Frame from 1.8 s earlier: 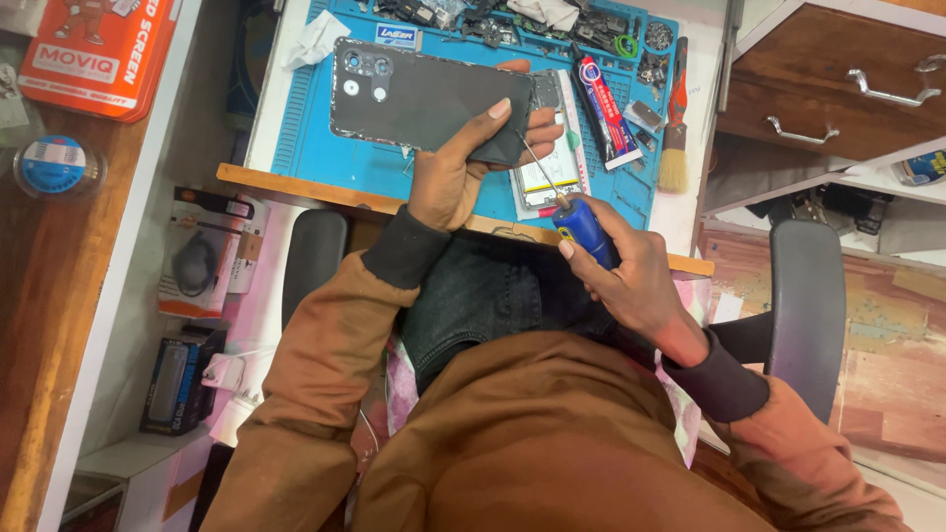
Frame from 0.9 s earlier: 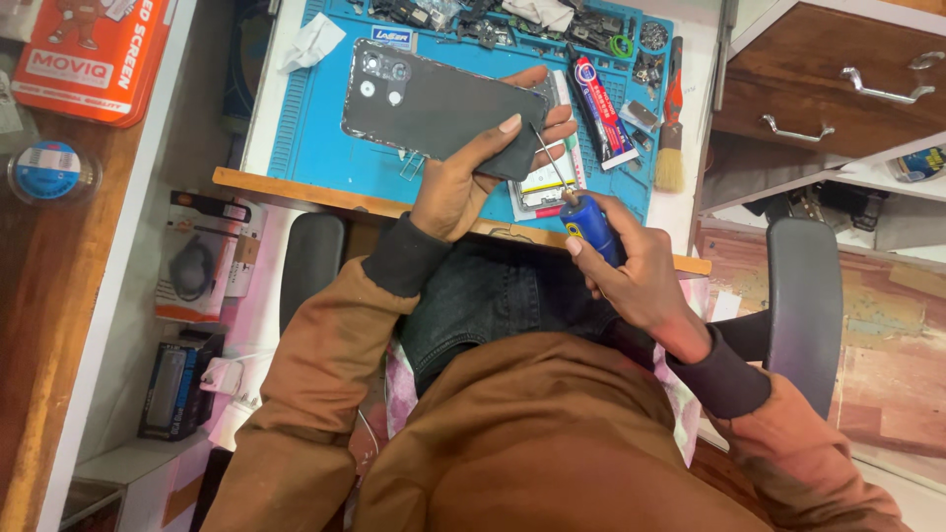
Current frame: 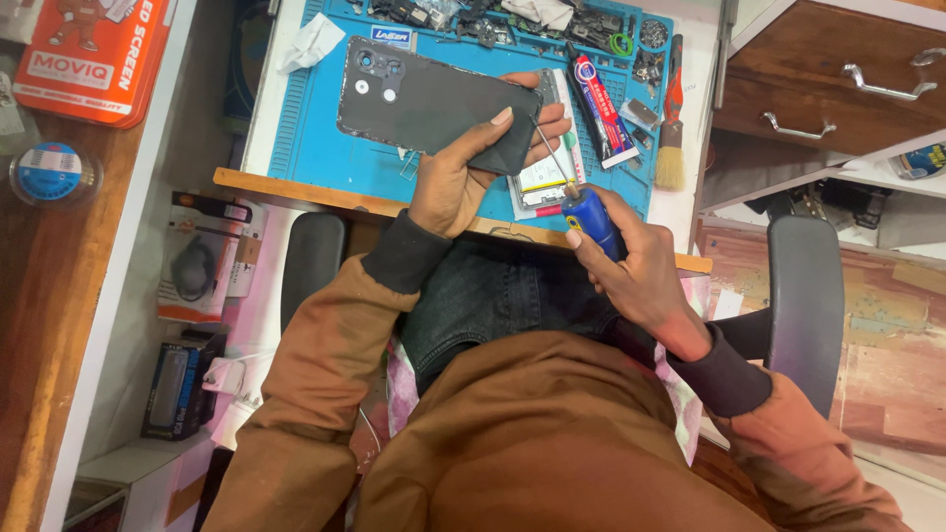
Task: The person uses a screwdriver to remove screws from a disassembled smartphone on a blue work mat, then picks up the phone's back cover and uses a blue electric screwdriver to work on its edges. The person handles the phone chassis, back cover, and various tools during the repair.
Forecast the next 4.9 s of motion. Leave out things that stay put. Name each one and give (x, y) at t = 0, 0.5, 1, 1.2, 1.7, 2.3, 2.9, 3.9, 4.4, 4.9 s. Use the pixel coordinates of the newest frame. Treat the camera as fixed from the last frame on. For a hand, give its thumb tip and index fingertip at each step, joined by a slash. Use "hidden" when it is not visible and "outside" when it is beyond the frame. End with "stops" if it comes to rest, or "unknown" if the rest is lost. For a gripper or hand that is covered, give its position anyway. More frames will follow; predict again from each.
black phone back cover: (438, 108) (441, 107) (444, 104) (446, 105) (450, 101) (448, 101) (449, 102) (474, 107) (469, 107) (499, 128)
blue electric screwdriver: (591, 217) (593, 213) (597, 210) (601, 208) (616, 205) (615, 207) (617, 209) (615, 209) (632, 208) (623, 219)
left hand: (503, 111)/(532, 78) (506, 112)/(535, 81) (508, 118)/(539, 90) (511, 119)/(542, 94) (512, 122)/(545, 103) (506, 117)/(541, 98) (505, 124)/(540, 106) (522, 145)/(553, 135) (518, 145)/(553, 125) (541, 154)/(579, 134)
right hand: (569, 233)/(574, 190) (572, 229)/(576, 186) (575, 226)/(582, 182) (578, 224)/(588, 178) (591, 220)/(606, 171) (593, 223)/(607, 176) (591, 225)/(604, 179) (589, 224)/(603, 176) (607, 225)/(616, 176) (598, 238)/(606, 187)

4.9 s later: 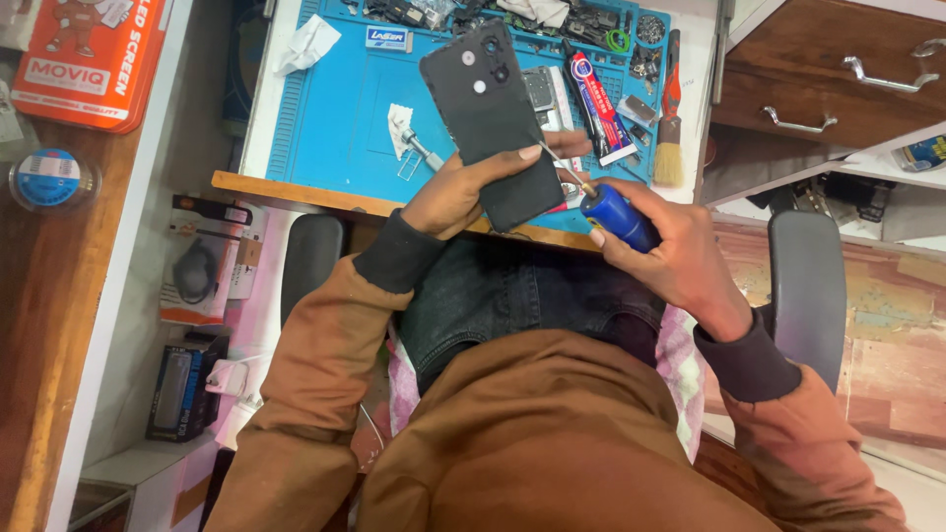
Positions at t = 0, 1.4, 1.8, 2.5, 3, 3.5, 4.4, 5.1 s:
black phone back cover: (492, 126) (480, 121) (482, 122) (503, 134) (512, 142) (506, 139) (511, 143) (518, 148)
left hand: (534, 152)/(573, 131) (514, 132)/(566, 135) (516, 135)/(567, 136) (536, 151)/(585, 139) (544, 160)/(588, 135) (542, 160)/(589, 120) (547, 167)/(592, 111) (550, 174)/(582, 87)

